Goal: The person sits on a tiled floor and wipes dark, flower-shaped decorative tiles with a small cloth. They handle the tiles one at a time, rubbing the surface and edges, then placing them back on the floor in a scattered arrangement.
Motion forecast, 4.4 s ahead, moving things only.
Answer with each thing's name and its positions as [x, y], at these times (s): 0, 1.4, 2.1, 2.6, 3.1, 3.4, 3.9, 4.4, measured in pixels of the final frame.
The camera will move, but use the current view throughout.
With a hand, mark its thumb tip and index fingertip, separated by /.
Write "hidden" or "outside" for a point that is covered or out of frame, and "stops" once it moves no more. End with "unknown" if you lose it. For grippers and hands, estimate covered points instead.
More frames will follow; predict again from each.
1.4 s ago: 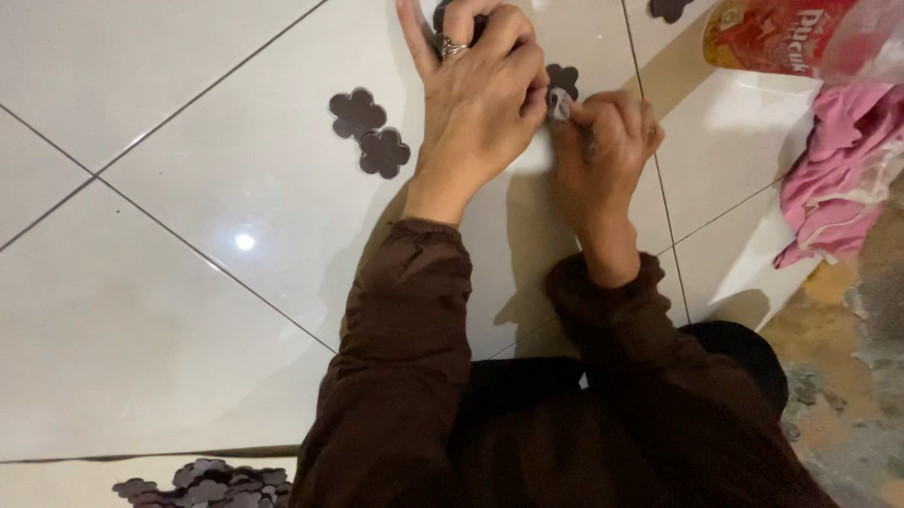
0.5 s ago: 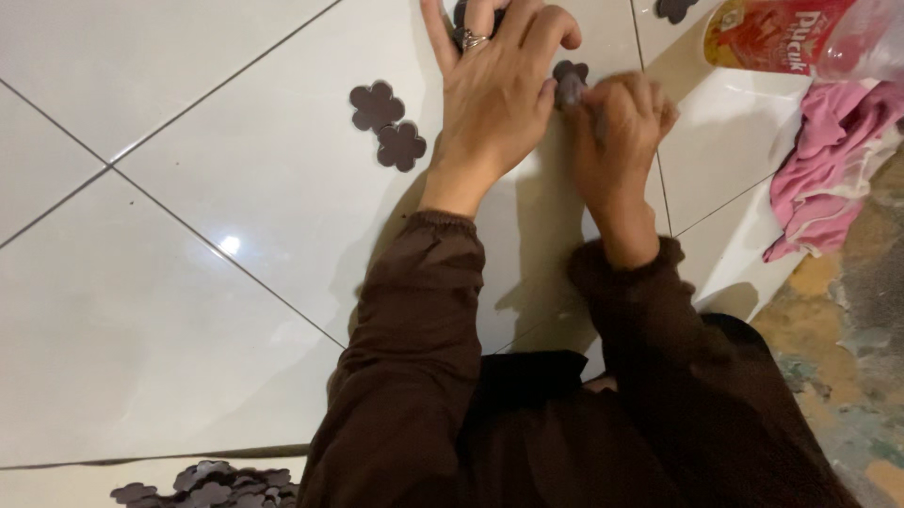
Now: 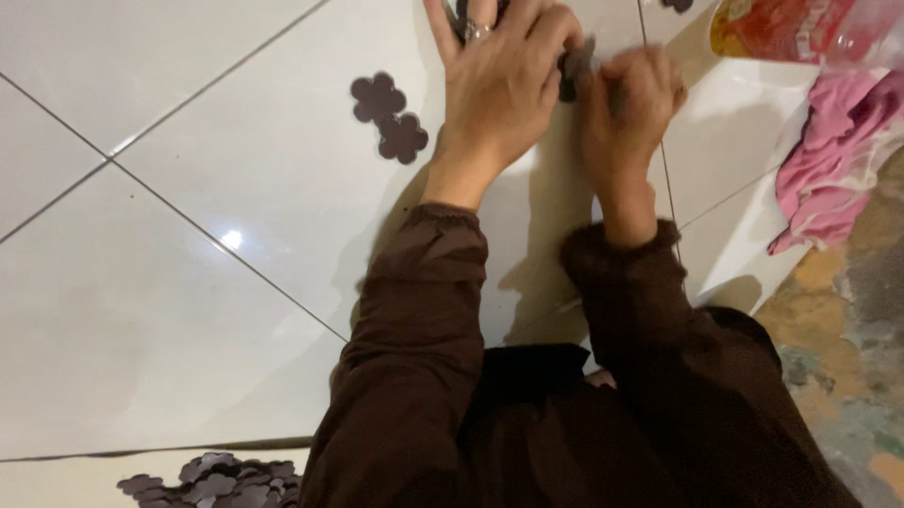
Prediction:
small grey cloth: [582, 62] [645, 92] [579, 53] [577, 55] [591, 32] [573, 21] [583, 37] [580, 8]
left hand: [547, 60]/[566, 41] [573, 71]/[568, 58] [574, 68]/[587, 30] [568, 64]/[582, 36] [568, 51]/[564, 39] [562, 42]/[559, 31] [560, 44]/[563, 25] [557, 38]/[563, 24]
right hand: [587, 74]/[603, 83] [651, 101]/[670, 80] [598, 54]/[613, 44] [592, 69]/[611, 27] [594, 28]/[619, 19] [588, 37]/[592, 31] [595, 46]/[593, 21] [589, 11]/outside

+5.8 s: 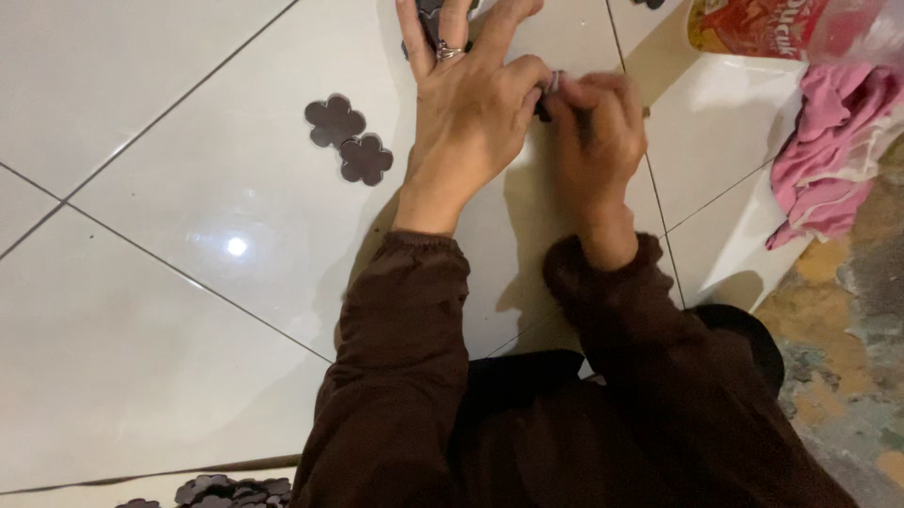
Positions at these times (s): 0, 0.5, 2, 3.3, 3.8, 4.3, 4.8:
small grey cloth: [557, 82] [538, 122] [557, 81] [596, 92] [557, 49] [531, 34] [534, 39]
dark flower-shaped tile: [545, 100] [552, 92] [545, 99] [534, 89] [483, 88] hidden hidden
left hand: [529, 86]/[534, 92] [532, 77]/[537, 86] [534, 86]/[560, 37] [514, 89]/[522, 78] [461, 91]/[461, 89] [187, 457]/[175, 450] [378, 92]/[353, 40]
right hand: [554, 94]/[571, 90] [537, 131]/[544, 133] [560, 83]/[572, 82] [592, 101]/[599, 98] [546, 53]/[554, 42] [525, 36]/[535, 24] [528, 44]/[536, 31]

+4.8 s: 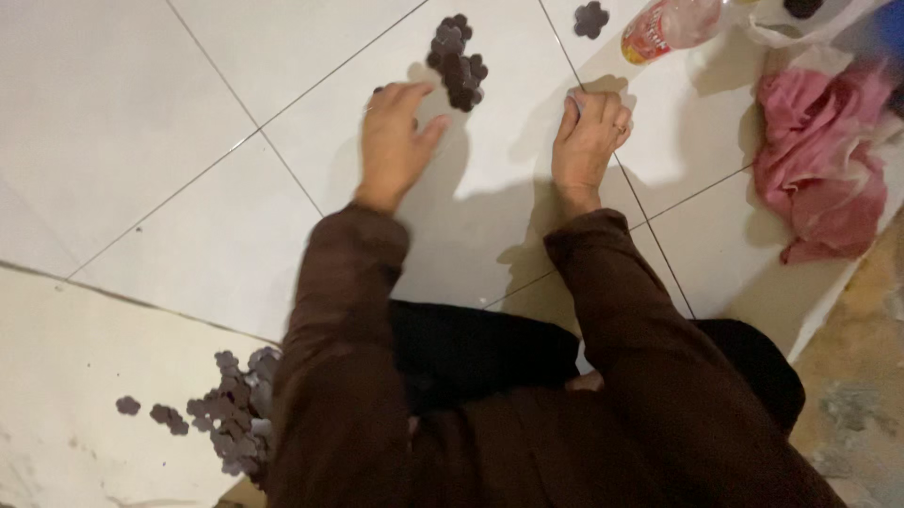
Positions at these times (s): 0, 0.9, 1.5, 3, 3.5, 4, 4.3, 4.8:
small grey cloth: [573, 99] [588, 116] [564, 87] hidden hidden hidden [588, 95] [616, 71]
dark flower-shaped tile: hidden [553, 88] [554, 87] hidden [564, 91] [564, 91] [581, 107] [577, 109]
left hand: [444, 122]/[430, 86] [551, 98]/[547, 85] [556, 100]/[559, 92] [613, 161]/[611, 121] [572, 229]/[583, 231] [581, 112]/[569, 84] [579, 126]/[576, 90] [568, 122]/[575, 92]
right hand: [569, 103]/[574, 93] [595, 135]/[604, 126] [576, 107]/[584, 106] unknown

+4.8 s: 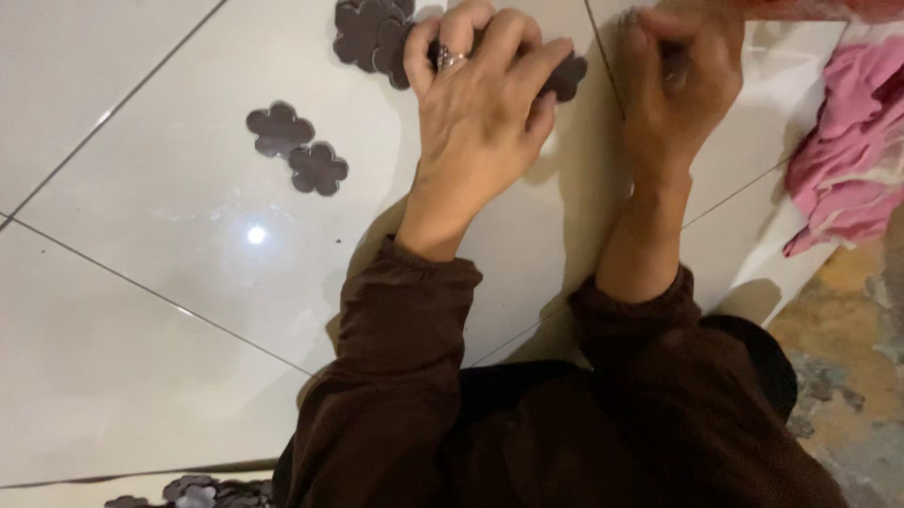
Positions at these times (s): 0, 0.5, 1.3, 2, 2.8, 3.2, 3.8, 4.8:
small grey cloth: [630, 23] [601, 40] [609, 84] [609, 84] [609, 84] [609, 84] [601, 71] [543, 38]
dark flower-shaped tile: [564, 76] [555, 84] [538, 100] [541, 102] [542, 100] [538, 100] [538, 80] [545, 78]
plastic bottle with red label: [812, 8] [812, 8] [812, 8] [767, 23] [842, 12] [821, 8] [809, 11] [809, 11]
left hand: [548, 93]/[564, 51] [549, 89]/[549, 69] [519, 100]/[536, 88] [520, 95]/[538, 89] [521, 104]/[536, 91] [545, 117]/[548, 91] [522, 81]/[518, 74] [525, 69]/[521, 73]
right hand: [626, 32]/[639, 38] [602, 43]/[613, 49] [766, 55]/[864, 49] [784, 1]/[830, 11] [751, 21]/[892, 11] [742, 16]/[899, 15] [586, 85]/[606, 71] [562, 42]/[568, 33]

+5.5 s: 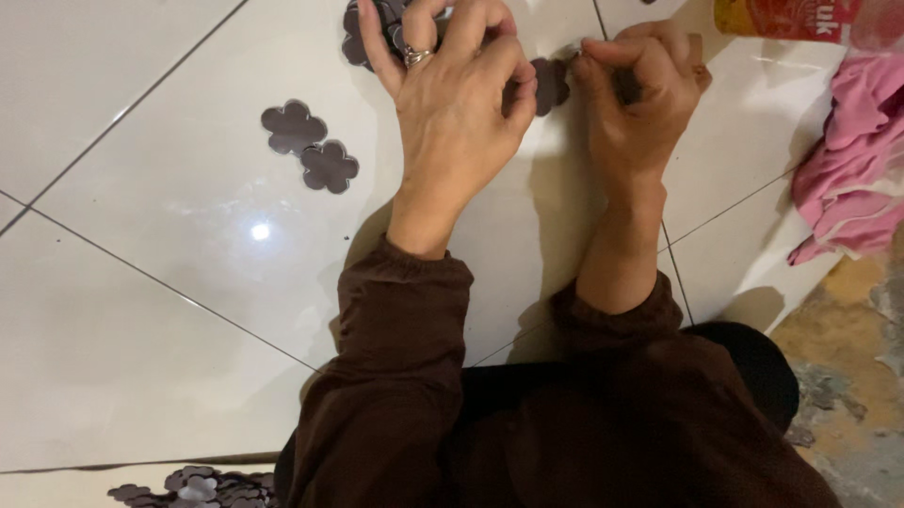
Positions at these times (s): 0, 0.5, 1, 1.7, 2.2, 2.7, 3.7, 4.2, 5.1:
small grey cloth: [573, 52] [567, 72] [544, 91] [550, 89] [587, 66] [551, 82] [527, 119] [520, 125] [633, 40]
dark flower-shaped tile: [547, 85] [546, 79] [538, 78] [541, 78] [530, 81] [527, 76] [533, 78] [532, 80] [553, 55]
left hand: [517, 73]/[512, 90] [518, 76]/[544, 55] [522, 76]/[539, 62] [519, 76]/[547, 54] [523, 88]/[527, 65] [529, 75]/[518, 65] [517, 64]/[512, 72] [520, 60]/[514, 72] [522, 44]/[532, 49]
right hand: [573, 62]/[585, 57] [579, 72]/[591, 69] [557, 102]/[570, 102] [564, 102]/[577, 101] [591, 72]/[602, 73] [565, 87]/[569, 83] [532, 121]/[543, 120] [528, 125]/[539, 126] [638, 45]/[642, 43]

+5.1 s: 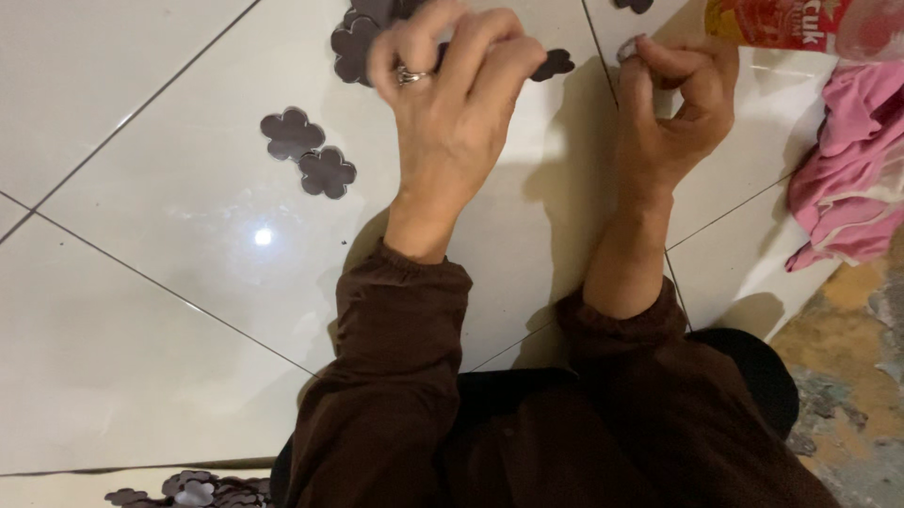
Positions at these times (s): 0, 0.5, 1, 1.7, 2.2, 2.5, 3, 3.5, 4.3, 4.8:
small grey cloth: [629, 49] [616, 49] [549, 74] [550, 76] [546, 79] [555, 70] [555, 58] stops
dark flower-shaped tile: [549, 63] [548, 65] [542, 68] [544, 66] [544, 65] [542, 70] [540, 69] [538, 70] stops
left hand: [519, 53]/[529, 58] [540, 85]/[545, 75] [529, 78]/[525, 75] [526, 81]/[526, 77] [528, 78]/[525, 80] [527, 76]/[523, 81] [525, 78]/[522, 80] [520, 80]/[534, 55] [533, 93]/[541, 51] [528, 93]/[533, 57]
right hand: [634, 54]/[638, 52] [620, 58]/[632, 49] [545, 84]/[567, 75] [540, 89]/[560, 93] [543, 85]/[563, 92] [552, 79]/[569, 85] [551, 66]/[568, 67] [544, 75]/[564, 68] [563, 66]/[580, 57] [557, 72]/[573, 63]

